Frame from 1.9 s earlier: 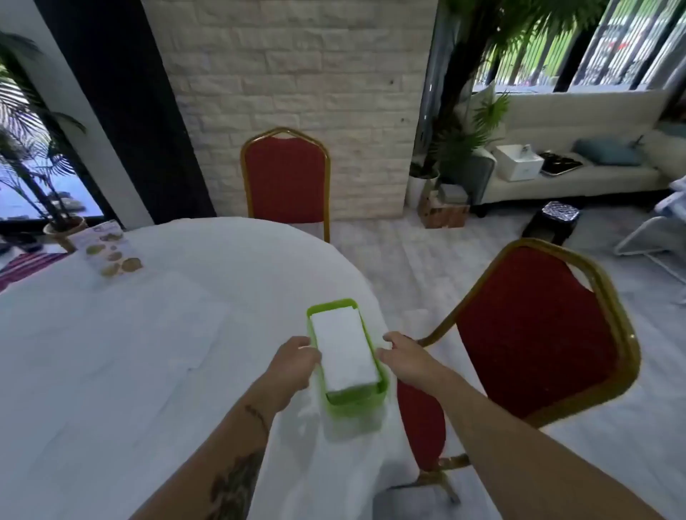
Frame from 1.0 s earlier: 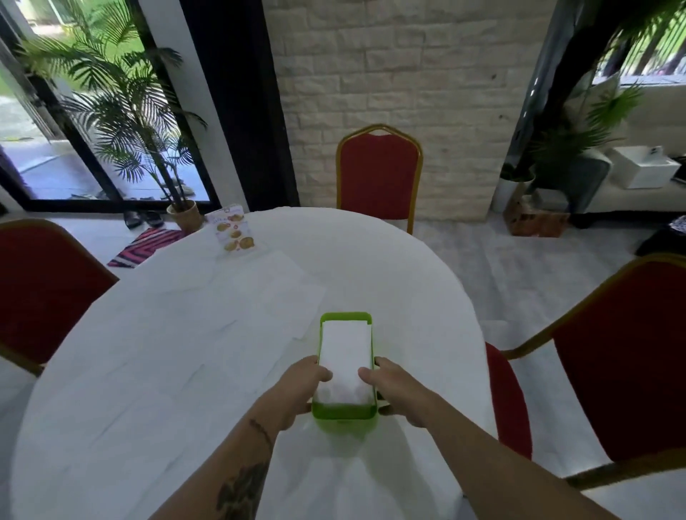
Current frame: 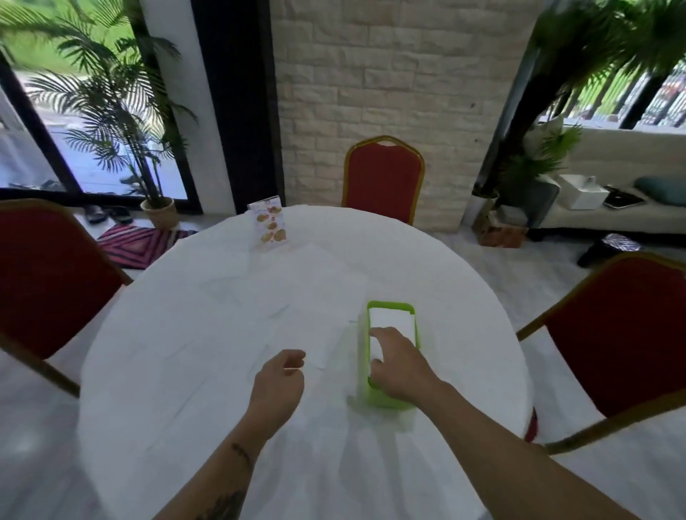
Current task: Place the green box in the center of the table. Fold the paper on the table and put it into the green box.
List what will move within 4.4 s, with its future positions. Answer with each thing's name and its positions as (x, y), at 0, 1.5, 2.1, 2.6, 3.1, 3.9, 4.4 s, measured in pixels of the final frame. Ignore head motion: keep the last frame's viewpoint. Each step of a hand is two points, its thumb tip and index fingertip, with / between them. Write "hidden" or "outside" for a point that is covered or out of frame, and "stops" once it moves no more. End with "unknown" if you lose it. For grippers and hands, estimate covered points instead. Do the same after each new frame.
white paper napkin: hidden (284, 440) (276, 450) (288, 419) (395, 339) (394, 334) (377, 340)
left hand: (295, 374)/(307, 354) (249, 455)/(258, 432) (254, 477)/(260, 440) (261, 444)/(261, 417) (367, 364)/(365, 342) (357, 364)/(365, 348) (241, 371)/(248, 351)
right hand: (375, 362)/(371, 329) (316, 429)/(307, 402) (306, 445)/(300, 433) (305, 414)/(305, 425) (422, 357)/(420, 356) (393, 350)/(387, 340) (305, 364)/(303, 353)

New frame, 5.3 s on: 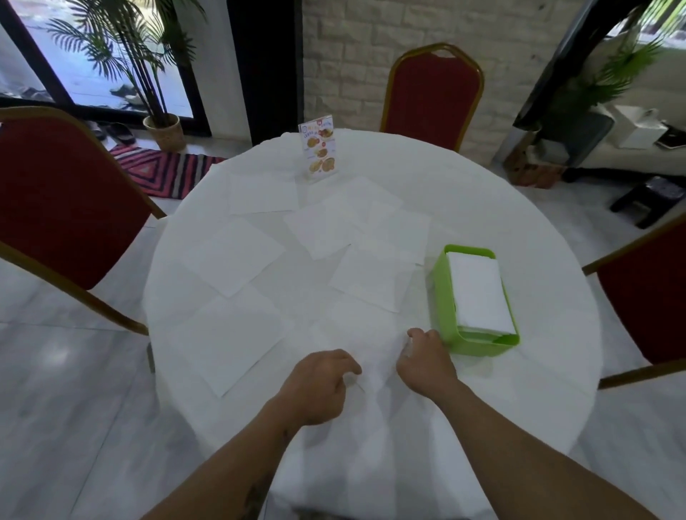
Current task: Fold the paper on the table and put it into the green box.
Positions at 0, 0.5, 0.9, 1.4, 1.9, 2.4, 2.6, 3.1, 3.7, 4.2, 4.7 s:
white paper napkin: (364, 341) (366, 350) (356, 359) (342, 363) (353, 372) (425, 303) (477, 288) (483, 288) (479, 288) (483, 293) (483, 293)
white paper napkin: (227, 340) (227, 340) (227, 340) (227, 340) (227, 340) (227, 340) (227, 340) (227, 340) (227, 340) (226, 337) (292, 337)
left hand: (337, 376)/(359, 370) (325, 389)/(348, 363) (312, 392)/(331, 372) (287, 384)/(303, 359) (314, 403)/(338, 372) (391, 320)/(397, 295) (439, 309)/(444, 284) (465, 316)/(460, 286) (445, 315)/(450, 298) (290, 350)/(269, 315) (321, 384)/(311, 344)
right hand: (405, 360)/(407, 338) (407, 354)/(412, 338) (386, 354)/(383, 346) (368, 381)/(363, 359) (369, 372)/(371, 377) (452, 295)/(455, 301) (506, 288)/(497, 287) (509, 294)/(496, 282) (495, 305)/(485, 291) (391, 328)/(376, 311) (390, 371)/(380, 347)

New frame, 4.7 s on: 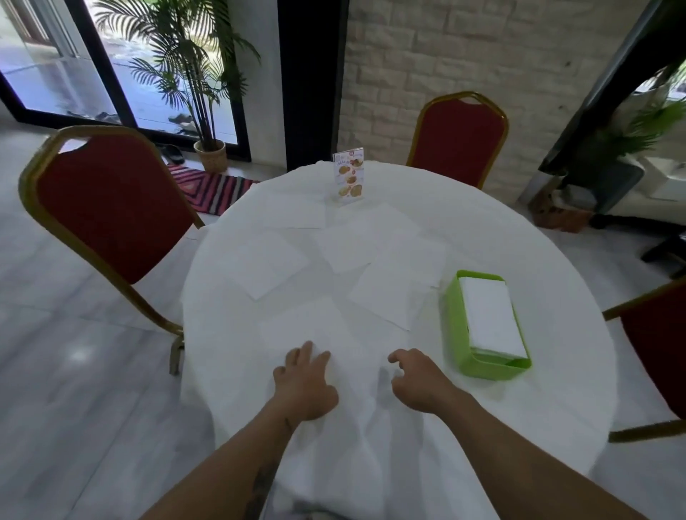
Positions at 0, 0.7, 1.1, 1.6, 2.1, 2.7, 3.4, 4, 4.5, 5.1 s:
white paper napkin: (309, 338) (361, 355) (357, 356) (346, 359) (322, 362) (323, 367) (390, 340) (492, 314) (486, 315) (493, 315)
left hand: (331, 385)/(325, 348) (368, 398)/(372, 371) (348, 391)/(359, 370) (317, 388)/(332, 363) (297, 372)/(304, 348) (298, 396)/(308, 360) (362, 353)/(364, 323) (471, 331)/(466, 303) (466, 321)/(463, 298) (407, 323)/(399, 291)
right hand: (398, 380)/(390, 358) (404, 386)/(417, 368) (392, 382)/(399, 376) (390, 376)/(392, 375) (354, 382)/(348, 367) (342, 379)/(344, 370) (410, 342)/(398, 336) (527, 320)/(521, 302) (514, 314)/(511, 308) (447, 308)/(437, 294)

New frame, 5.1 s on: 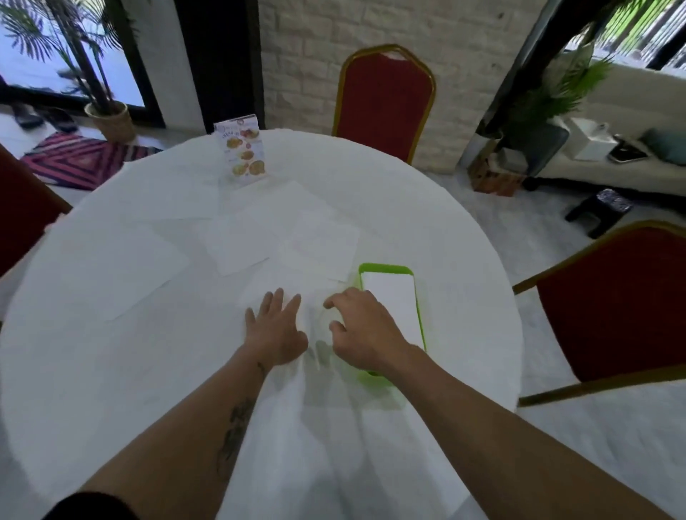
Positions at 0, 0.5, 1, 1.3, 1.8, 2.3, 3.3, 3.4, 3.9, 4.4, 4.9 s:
white paper napkin: (284, 311) (260, 332) (248, 376) (232, 387) (229, 389) (232, 399) (395, 316) (395, 315) (392, 309) (387, 320) (387, 320)
left hand: (302, 331)/(295, 292) (253, 382)/(264, 341) (219, 429)/(246, 382) (179, 406)/(201, 368) (182, 426)/(206, 377) (191, 428)/(220, 387) (351, 341)/(355, 308) (356, 340)/(359, 308) (372, 339)/(368, 313) (354, 312)/(360, 289) (303, 274)/(305, 251)
right hand: (332, 320)/(326, 300) (308, 364)/(317, 337) (285, 380)/(288, 365) (269, 386)/(257, 376) (249, 392)/(274, 366) (254, 402)/(247, 406) (422, 331)/(420, 328) (423, 328)/(413, 326) (396, 333)/(391, 316) (389, 299)/(377, 284) (342, 259)/(336, 244)

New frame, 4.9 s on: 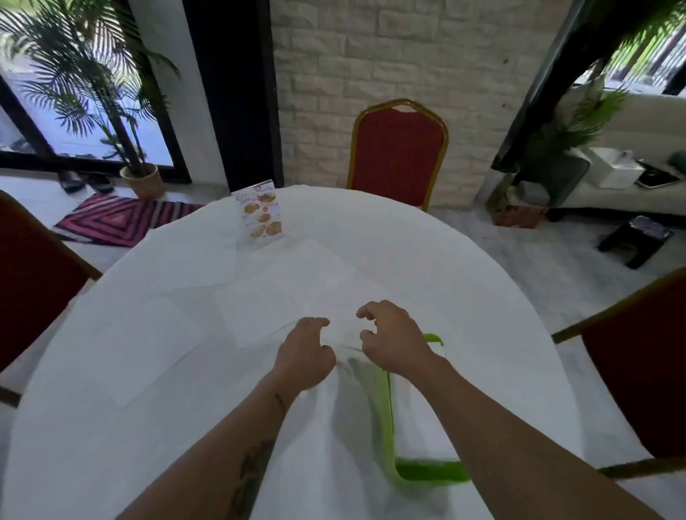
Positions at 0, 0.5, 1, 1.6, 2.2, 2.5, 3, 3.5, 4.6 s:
white paper napkin: (348, 316) (336, 328) (340, 316) (323, 367) (302, 405) (290, 425) (276, 437) (279, 444) (418, 392)
left hand: (324, 346)/(325, 318) (312, 373)/(321, 342) (324, 341)/(329, 307) (302, 390)/(315, 359) (240, 459)/(270, 421) (229, 469)/(257, 430) (214, 471)/(235, 421) (221, 475)/(245, 426) (379, 423)/(398, 387)
right hand: (365, 332)/(358, 313) (349, 339)/(345, 319) (347, 337)/(350, 309) (345, 341)/(342, 312) (321, 393)/(334, 370) (311, 409)/(313, 403) (294, 439)/(301, 400) (285, 431)/(280, 434) (445, 400)/(450, 366)

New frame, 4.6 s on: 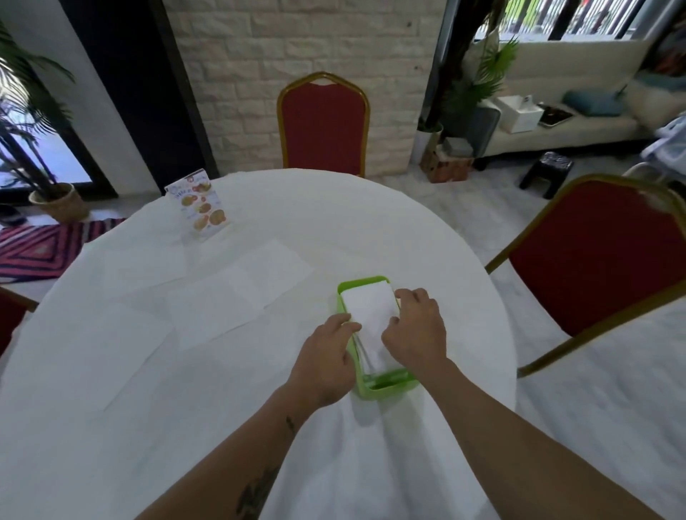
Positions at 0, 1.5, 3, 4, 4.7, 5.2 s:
white paper napkin: (214, 305) (221, 332) (259, 413) (370, 313) (378, 319) (383, 335)
left hand: (345, 353)/(357, 322) (234, 376)/(228, 343) (222, 463)/(237, 413) (324, 342)/(329, 310) (365, 345)/(366, 323) (303, 330)/(300, 303)
right hand: (396, 322)/(397, 296) (291, 362)/(282, 341) (262, 392)/(270, 394) (393, 316)/(381, 314) (388, 333)/(380, 315) (341, 307)/(328, 296)

